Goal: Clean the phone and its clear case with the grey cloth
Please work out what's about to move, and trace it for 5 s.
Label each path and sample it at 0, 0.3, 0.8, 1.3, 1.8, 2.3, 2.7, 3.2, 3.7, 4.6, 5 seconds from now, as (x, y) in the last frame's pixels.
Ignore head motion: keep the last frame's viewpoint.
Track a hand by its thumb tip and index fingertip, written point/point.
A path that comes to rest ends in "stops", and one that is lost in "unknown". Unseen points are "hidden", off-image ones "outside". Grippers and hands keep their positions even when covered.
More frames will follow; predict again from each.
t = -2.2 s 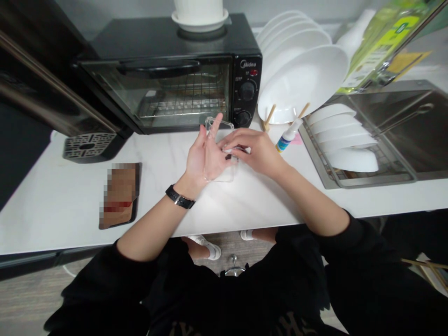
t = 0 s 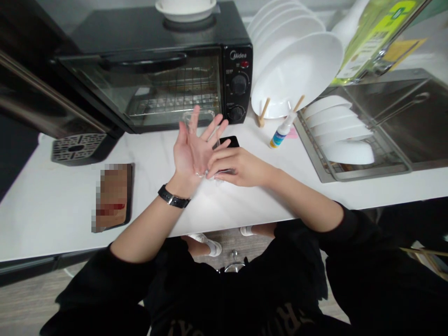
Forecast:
clear phone case: (199, 146) (209, 145) (223, 167) (198, 143) (218, 153) (215, 148) (193, 143) (221, 163) (201, 144) (221, 167) (210, 151)
grey cloth: (218, 175) (225, 152) (229, 144) (216, 169) (237, 136) (216, 166) (222, 154) (231, 141) (213, 172) (224, 151) (226, 154)
left hand: (181, 121)/(197, 106) (187, 121)/(205, 108) (214, 130)/(234, 125) (180, 119)/(192, 104) (203, 120)/(224, 115) (201, 123)/(218, 114) (178, 120)/(192, 103) (215, 128)/(237, 127) (184, 120)/(201, 105) (213, 134)/(230, 122) (192, 125)/(208, 111)
right hand: (211, 180)/(209, 182) (218, 150)/(215, 152) (220, 143)/(216, 145) (212, 170)/(207, 173) (231, 131)/(222, 131) (208, 170)/(204, 169) (215, 156)/(212, 159) (222, 137)/(217, 138) (208, 176)/(203, 177) (214, 156)/(207, 156) (218, 154)/(213, 157)

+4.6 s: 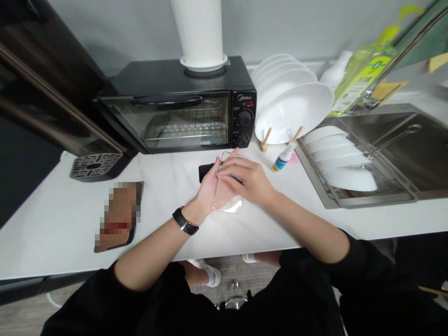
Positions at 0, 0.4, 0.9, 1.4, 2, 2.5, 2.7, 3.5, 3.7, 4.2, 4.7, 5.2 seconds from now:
clear phone case: (226, 189) (216, 173) (224, 188) (225, 172) (237, 212) stops
pink smartphone: (216, 173) (216, 173) (216, 173) (216, 173) (216, 173) (225, 173) (226, 172) (227, 181) (221, 167) (220, 168) (224, 176) (219, 168)
grey cloth: (230, 175) (232, 178) (230, 179) (250, 152) (242, 160) (248, 151) (249, 151) (239, 160) (219, 182) (237, 162) (226, 176) (235, 169)
left hand: (220, 158)/(236, 148) (202, 150)/(217, 138) (218, 157)/(237, 150) (234, 174)/(232, 154) (266, 229)/(267, 195) (233, 182)/(236, 161) (233, 182)/(234, 158) (227, 161)/(243, 164) (215, 152)/(234, 152) (210, 152)/(227, 148) (221, 158)/(233, 164) (209, 152)/(228, 148)
right hand: (220, 179)/(214, 179) (224, 178)/(219, 180) (221, 181)/(215, 181) (257, 142)/(256, 140) (243, 153)/(239, 152) (256, 146)/(250, 144) (257, 145)/(250, 143) (234, 156)/(229, 156) (214, 183)/(207, 185) (235, 160)/(228, 160) (224, 171)/(215, 171) (231, 167)/(224, 168)

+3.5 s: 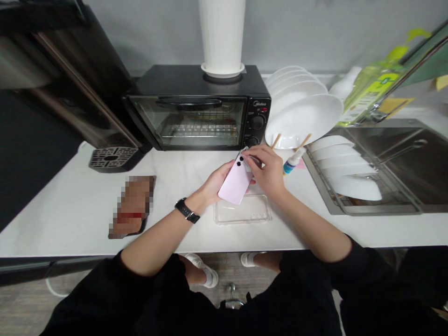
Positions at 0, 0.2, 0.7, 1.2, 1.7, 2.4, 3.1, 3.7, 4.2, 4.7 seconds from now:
pink smartphone: (237, 179) (232, 166) (230, 167) (235, 175) (230, 167) (236, 169) (238, 178) (229, 165) (238, 176) hidden
grey cloth: (249, 161) (229, 180) (247, 163) (237, 175) (245, 169) (231, 189) (252, 161) (230, 192) (254, 161) (234, 189)
left hand: (237, 161)/(252, 165) (226, 152)/(243, 153) (221, 151)/(238, 149) (232, 158)/(243, 164) (221, 151)/(239, 148) (230, 155)/(248, 161) (235, 160)/(252, 163) (219, 150)/(241, 150) (232, 159)/(249, 159) unknown
right hand: (245, 156)/(240, 156) (225, 180)/(218, 182) (245, 160)/(239, 160) (235, 170)/(226, 169) (242, 166)/(235, 167) (224, 190)/(223, 184) (249, 155)/(250, 152) (225, 194)/(225, 190) (249, 153)/(252, 152) (227, 186)/(231, 184)

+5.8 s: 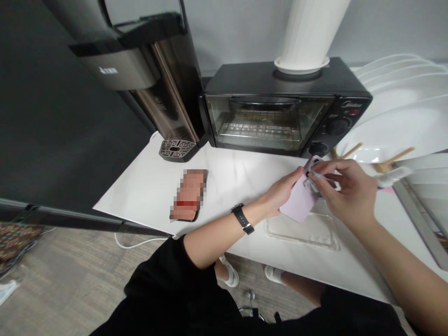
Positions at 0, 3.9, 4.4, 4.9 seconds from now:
pink smartphone: (304, 190) (285, 171) (299, 193) (297, 183)
grey cloth: (316, 181) (296, 197) (330, 171) (296, 196)
left hand: (301, 169)/(322, 180) (277, 153)/(301, 154) (297, 172)/(320, 181) (293, 164)/(314, 172)
right hand: (309, 177)/(318, 175) (287, 196)/(291, 196) (321, 162)/(330, 166) (287, 194)/(292, 195)

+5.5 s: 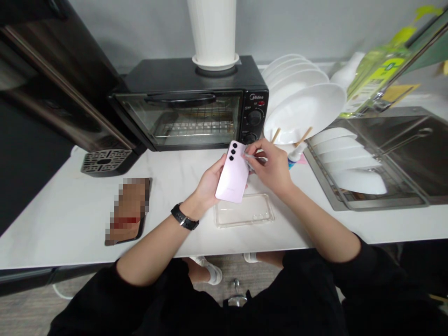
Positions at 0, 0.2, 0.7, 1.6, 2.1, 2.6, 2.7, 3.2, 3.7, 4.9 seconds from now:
pink smartphone: (234, 173) (239, 181) (237, 176) (237, 178) (232, 183) stops
grey cloth: (251, 162) (253, 157) (238, 178) (257, 155) (241, 162) (226, 182) (240, 163) (234, 171) (229, 180) (237, 166)
left hand: (227, 156)/(244, 155) (235, 160)/(257, 165) (232, 154)/(248, 161) (237, 161)/(253, 161) (240, 166)/(245, 169) (240, 170)/(247, 167) (241, 166)/(247, 166) (239, 167)/(245, 166) (242, 166)/(248, 159) (242, 165)/(245, 164)
right hand: (245, 156)/(249, 157) (249, 150)/(253, 152) (228, 175)/(234, 176) (254, 143)/(263, 141) (241, 163)/(241, 156) (231, 184)/(226, 181) (242, 164)/(238, 161) (235, 172)/(232, 167) (230, 183)/(226, 180) (238, 167)/(235, 163)

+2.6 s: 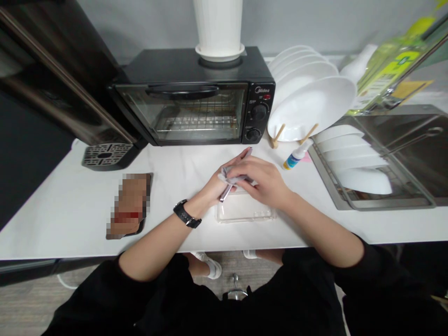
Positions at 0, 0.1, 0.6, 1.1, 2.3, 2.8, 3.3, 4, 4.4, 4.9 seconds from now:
grey cloth: (229, 178) (244, 159) (237, 168) (232, 177) (240, 163) (240, 166) (229, 184) (230, 181) (227, 191) (251, 151)
left hand: (243, 167)/(250, 164) (244, 163)/(250, 163) (242, 163)/(248, 162) (245, 162)/(251, 156) (245, 162)/(248, 161) (244, 160)/(248, 156) (242, 158)/(247, 147) (240, 158)/(244, 149) (241, 156)/(245, 146) (244, 159)/(248, 158)
right hand: (234, 180)/(228, 178) (245, 160)/(241, 157) (238, 168)/(235, 164) (233, 179)/(228, 176) (241, 163)/(238, 159) (237, 165)/(237, 161) (228, 186)/(223, 184) (228, 182)/(226, 177) (224, 193)/(220, 189) (249, 148)/(250, 145)

